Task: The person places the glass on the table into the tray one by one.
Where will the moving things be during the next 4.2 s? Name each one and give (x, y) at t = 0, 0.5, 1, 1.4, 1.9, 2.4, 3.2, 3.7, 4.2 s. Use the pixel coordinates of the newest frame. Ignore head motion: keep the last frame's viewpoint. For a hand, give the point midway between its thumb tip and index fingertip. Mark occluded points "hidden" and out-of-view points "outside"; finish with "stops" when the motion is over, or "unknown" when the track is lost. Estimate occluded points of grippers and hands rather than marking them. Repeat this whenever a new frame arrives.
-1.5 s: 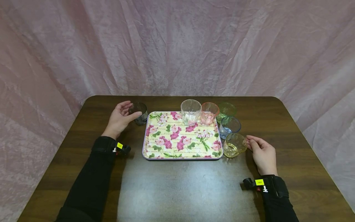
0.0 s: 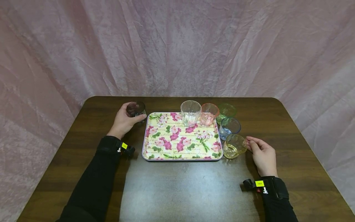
dark gray glass: (137, 112) (135, 109) (134, 103) (137, 99) (142, 96) (152, 98) (162, 104) (166, 110) (170, 112)
left hand: (139, 109) (137, 106) (137, 100) (139, 96) (145, 94) (154, 96) (164, 103) (168, 109) (172, 111)

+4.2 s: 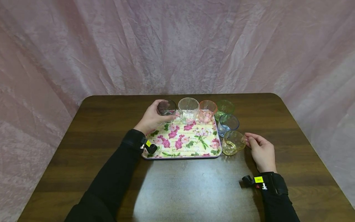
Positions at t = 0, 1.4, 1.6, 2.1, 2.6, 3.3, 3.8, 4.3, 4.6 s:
left hand: (170, 109) (171, 110) (171, 109) (171, 109) (171, 108) (162, 104) (147, 101) (130, 106) (123, 116)

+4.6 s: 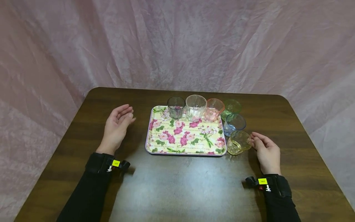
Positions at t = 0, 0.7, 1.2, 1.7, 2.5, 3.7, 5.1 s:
yellow glass: (239, 142) (239, 142) (239, 142) (239, 143) (239, 143) (229, 124) (186, 123)
left hand: (130, 110) (126, 120) (126, 121) (128, 122) stops
right hand: (252, 134) (253, 130) (244, 135) (237, 139) (234, 139) (223, 123) (179, 123)

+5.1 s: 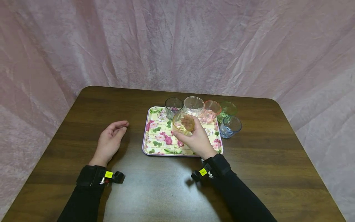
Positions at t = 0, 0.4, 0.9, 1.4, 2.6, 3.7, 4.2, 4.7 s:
yellow glass: (184, 124) (175, 124) (177, 124) (175, 124) stops
right hand: (177, 124) (169, 123) (171, 123) (171, 123) (170, 123) (172, 123) (175, 122) (187, 114)

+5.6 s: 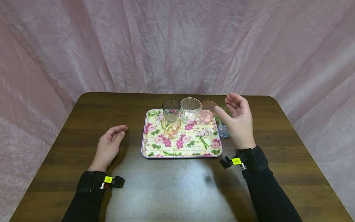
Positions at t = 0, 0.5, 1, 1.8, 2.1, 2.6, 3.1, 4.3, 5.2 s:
blue glass: (226, 129) (226, 129) (226, 129) (226, 129) (226, 129) (229, 126) (228, 126) (229, 125) (231, 119)
right hand: (222, 101) (234, 102) (238, 108) (234, 117) (230, 119) (227, 121) (225, 122) (226, 121) (227, 116)

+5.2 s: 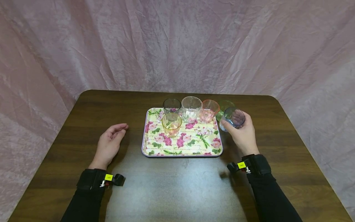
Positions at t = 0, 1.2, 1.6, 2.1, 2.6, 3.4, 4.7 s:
blue glass: (232, 119) (216, 114) (207, 116) (200, 120) (197, 124) (193, 127) (193, 126)
right hand: (228, 115) (211, 111) (202, 114) (195, 118) (190, 122) (188, 125) (187, 124)

